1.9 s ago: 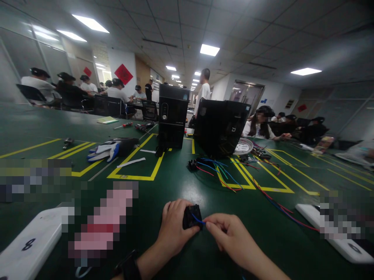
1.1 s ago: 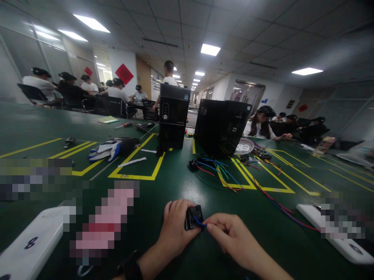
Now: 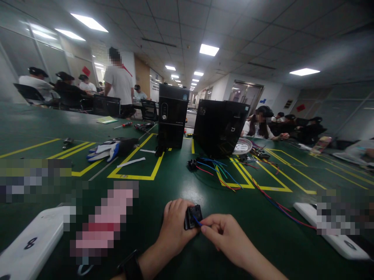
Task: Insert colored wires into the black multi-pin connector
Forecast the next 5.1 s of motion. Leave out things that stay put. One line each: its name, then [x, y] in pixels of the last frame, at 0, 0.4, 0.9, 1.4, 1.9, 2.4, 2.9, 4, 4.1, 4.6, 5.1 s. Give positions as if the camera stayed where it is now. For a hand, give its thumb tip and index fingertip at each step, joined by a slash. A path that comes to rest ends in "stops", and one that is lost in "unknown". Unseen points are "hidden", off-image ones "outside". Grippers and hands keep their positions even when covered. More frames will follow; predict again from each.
right hand: [201, 227]/[198, 230] [200, 231]/[198, 236] [200, 225]/[196, 231] [205, 221]/[203, 229] [206, 227]/[205, 234] [199, 228]/[197, 235] [206, 221]/[204, 229] [203, 234]/[201, 242] [206, 232]/[204, 239] [201, 232]/[198, 240] [202, 229]/[198, 233]

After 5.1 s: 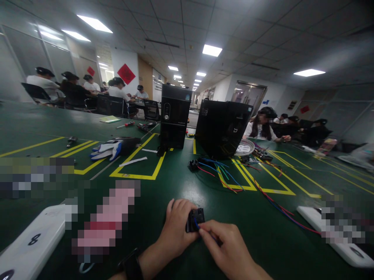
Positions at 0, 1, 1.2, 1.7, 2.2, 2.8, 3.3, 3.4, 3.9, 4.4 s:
blue wire: [197, 225] [240, 172] [209, 157] [222, 191] [221, 193] [223, 194] [220, 164] [220, 164] [219, 164] [218, 169]
right hand: [203, 230]/[199, 235] [237, 177]/[236, 171] [213, 164]/[211, 161] [198, 163]/[199, 162] [197, 163]/[198, 161] [198, 164]/[198, 162] [196, 163]/[196, 161] [195, 162]/[195, 160] [193, 163]/[194, 162] [193, 163]/[194, 163]

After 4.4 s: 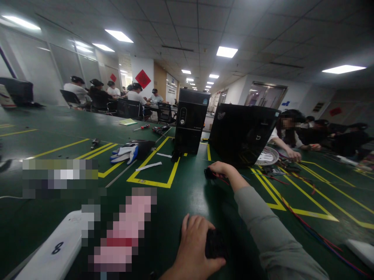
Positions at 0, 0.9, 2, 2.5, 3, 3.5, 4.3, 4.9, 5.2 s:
black multi-pin connector: [216, 243] [220, 247] [198, 172] [201, 175] stops
blue wire: [241, 185] [241, 208] stops
black connector with green wires: hidden hidden hidden hidden hidden hidden [221, 245] [213, 248] [213, 245]
yellow-green wire: hidden hidden hidden hidden hidden hidden [236, 252] [225, 249] [222, 248]
left hand: [222, 263]/[215, 233] [222, 266]/[216, 236] [221, 254]/[206, 209] [216, 262]/[208, 210] [217, 262]/[210, 212] [217, 255]/[210, 214] [221, 259]/[216, 222] [217, 260]/[218, 241] [215, 258]/[216, 240]
right hand: [209, 172]/[211, 173] [224, 249]/[213, 229] [199, 174]/[198, 167] unknown

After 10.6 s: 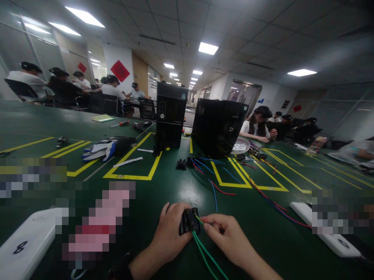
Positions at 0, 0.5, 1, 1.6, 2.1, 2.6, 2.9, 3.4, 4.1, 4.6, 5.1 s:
right hand: [204, 224]/[199, 224] [203, 225]/[198, 226] [207, 222]/[202, 222] [199, 230]/[196, 230] [201, 225]/[206, 245] [200, 226]/[198, 239] [199, 229]/[209, 250] [208, 222]/[203, 224] [201, 229]/[200, 240] [208, 221]/[203, 223] [205, 222]/[199, 223]

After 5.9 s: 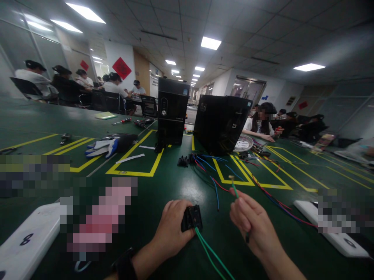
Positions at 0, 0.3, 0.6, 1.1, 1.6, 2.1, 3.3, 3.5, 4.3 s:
yellow-green wire: [236, 191] [232, 167] [203, 154] [192, 167] [192, 168] [192, 169] hidden hidden hidden
right hand: [234, 199]/[227, 194] [234, 174]/[227, 166] [202, 157]/[201, 154] [187, 157]/[188, 155] unknown

